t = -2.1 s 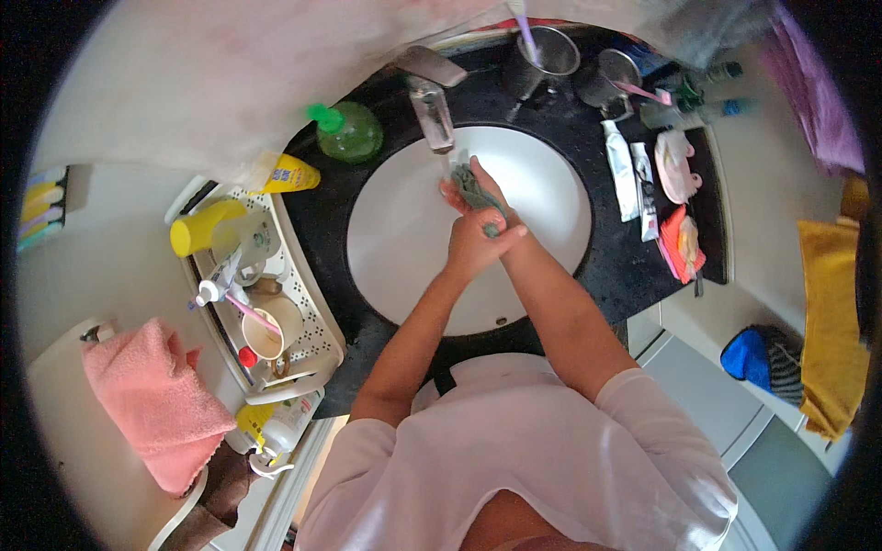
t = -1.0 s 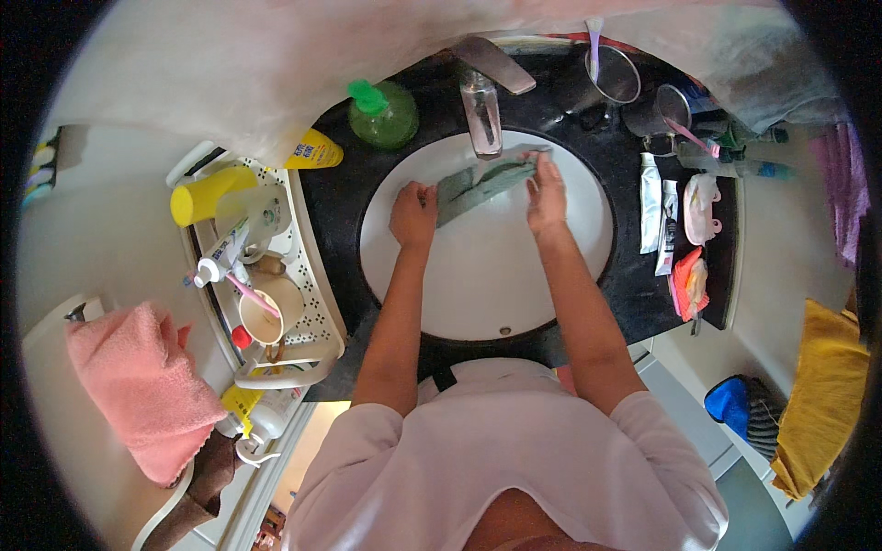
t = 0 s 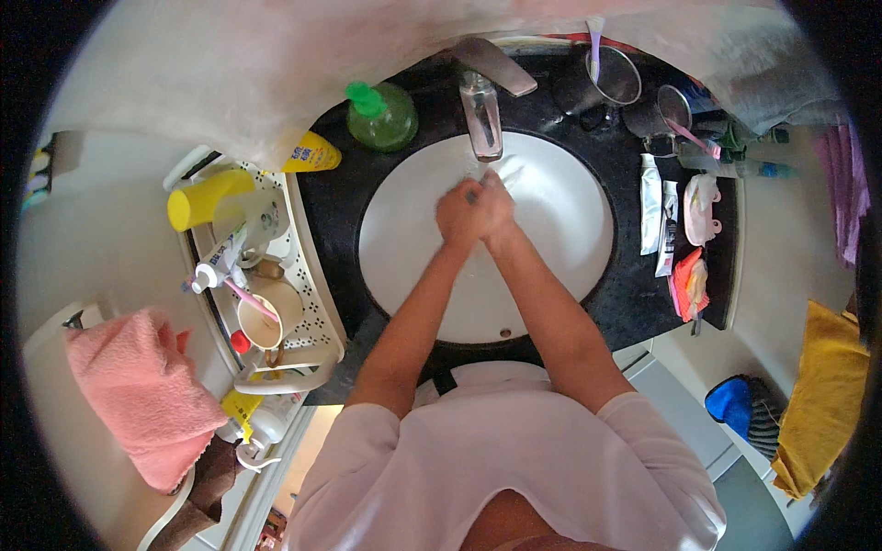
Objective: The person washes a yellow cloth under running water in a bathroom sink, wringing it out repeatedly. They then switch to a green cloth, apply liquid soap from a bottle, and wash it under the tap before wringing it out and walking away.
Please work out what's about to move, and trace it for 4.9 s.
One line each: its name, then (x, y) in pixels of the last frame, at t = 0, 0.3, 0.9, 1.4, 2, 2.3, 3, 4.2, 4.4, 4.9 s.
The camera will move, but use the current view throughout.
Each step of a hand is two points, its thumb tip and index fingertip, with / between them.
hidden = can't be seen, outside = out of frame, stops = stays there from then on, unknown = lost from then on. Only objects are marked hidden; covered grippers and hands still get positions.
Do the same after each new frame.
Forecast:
green cloth: (473, 197) (491, 192) (473, 204) (484, 171) (526, 196) (411, 206) (448, 245) (476, 174) (507, 204) (492, 188)
left hand: (487, 188)/(475, 195) (495, 187)/(490, 195) (450, 173)/(447, 182) (522, 172)/(501, 153) (487, 197)/(485, 194) (415, 251)/(413, 249) (436, 296)/(441, 282) (492, 185)/(484, 168) (530, 221)/(518, 218) (490, 170)/(479, 176)
right hand: (482, 176)/(468, 172) (485, 171)/(472, 173) (484, 177)/(473, 178) (538, 242)/(536, 226) (529, 276)/(524, 264) (526, 289)/(521, 276) (621, 313)/(658, 297) (516, 188)/(492, 193) (510, 162)/(481, 167) (488, 161)/(470, 162)

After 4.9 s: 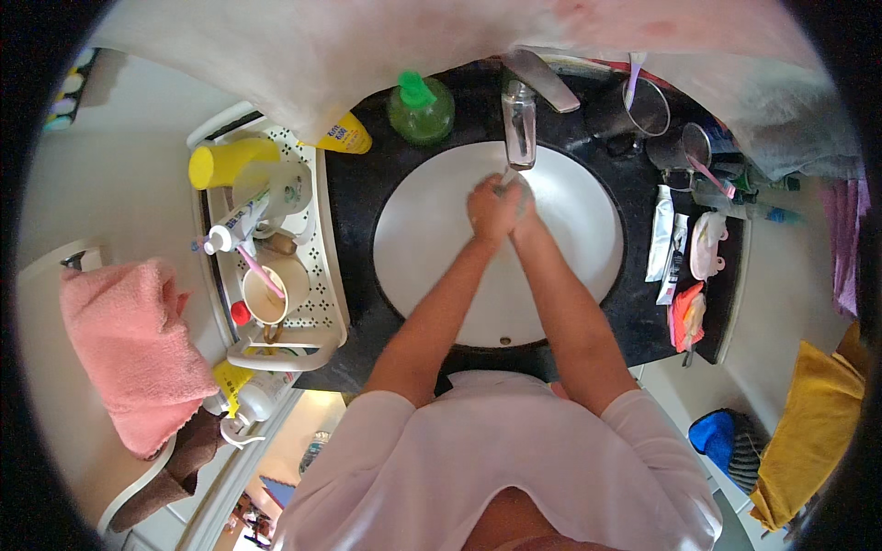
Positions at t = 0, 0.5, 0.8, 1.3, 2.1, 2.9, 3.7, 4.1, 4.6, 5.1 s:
green cloth: (507, 197) (484, 205) (485, 192) (503, 192) (527, 229) (553, 281) (553, 233) (560, 329) (540, 246) (538, 251)
left hand: (509, 179)/(497, 184) (480, 173)/(471, 179) (489, 204)/(479, 173) (493, 188)/(493, 166) (536, 230)/(529, 203) (522, 280)/(573, 253) (524, 284)/(552, 246) (539, 298)/(565, 293) (531, 255)/(517, 246) (554, 280)/(541, 275)
right hand: (507, 171)/(489, 169) (498, 177)/(478, 177) (508, 217)/(521, 194) (540, 151)/(542, 109) (504, 245)/(496, 225) (537, 323)/(540, 307) (546, 270)/(548, 261) (536, 355)/(557, 343) (554, 259)/(549, 240) (554, 252)/(549, 240)

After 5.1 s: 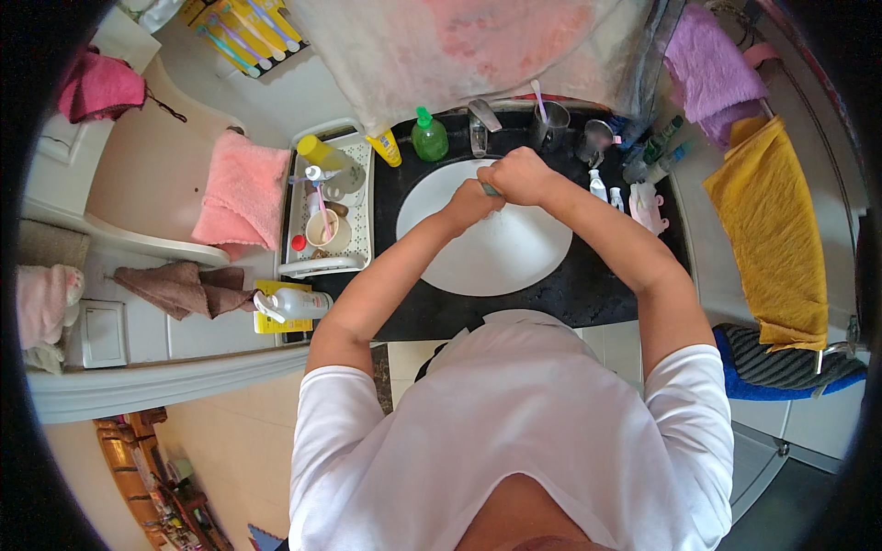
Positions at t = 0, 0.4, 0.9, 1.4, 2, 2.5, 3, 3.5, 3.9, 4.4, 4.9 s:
green cloth: (489, 187) (488, 184) (485, 143) (473, 226) (355, 304) (436, 340) (330, 415) (289, 442) (218, 461) (212, 498) (190, 505)
left hand: (502, 204)/(496, 207) (506, 203)/(491, 203) (483, 168)/(484, 146) (484, 258)/(467, 241) (371, 315)/(351, 305) (426, 334)/(424, 327) (337, 437)/(322, 429) (277, 464)/(277, 461) (220, 470)/(222, 468) (218, 507)/(218, 505) (200, 513)/(202, 515)
right hand: (499, 188)/(495, 181) (494, 180)/(492, 176) (502, 149)/(494, 130) (484, 251)/(481, 229) (458, 330)/(441, 310) (431, 326)/(422, 318) (339, 426)/(331, 418) (319, 449)/(313, 446) (225, 462)/(219, 462) (210, 495)/(215, 498) (183, 500)/(185, 503)

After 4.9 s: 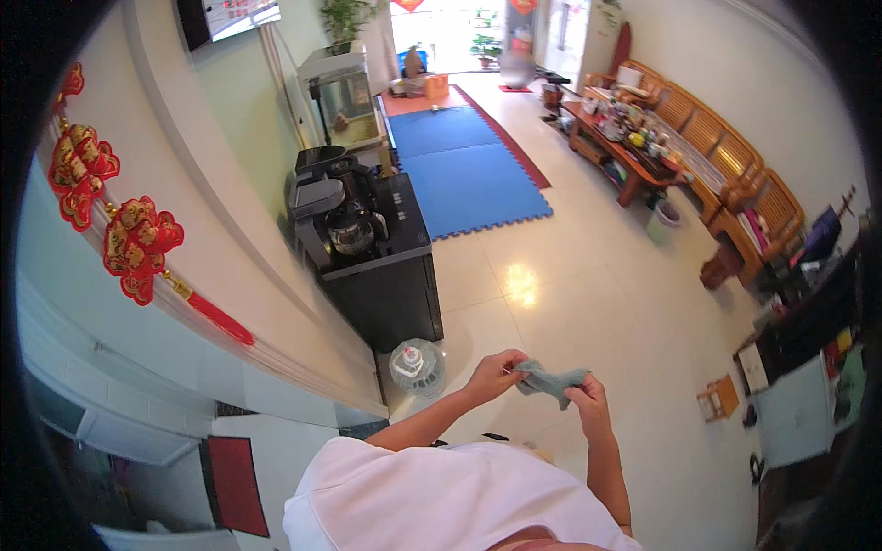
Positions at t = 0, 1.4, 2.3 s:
green cloth: (550, 382) (466, 123) (415, 62)
left hand: (524, 373)/(524, 364) (463, 122)/(437, 115) (406, 61)/(403, 55)
right hand: (568, 390)/(563, 381) (479, 108)/(474, 114) (420, 59)/(411, 59)

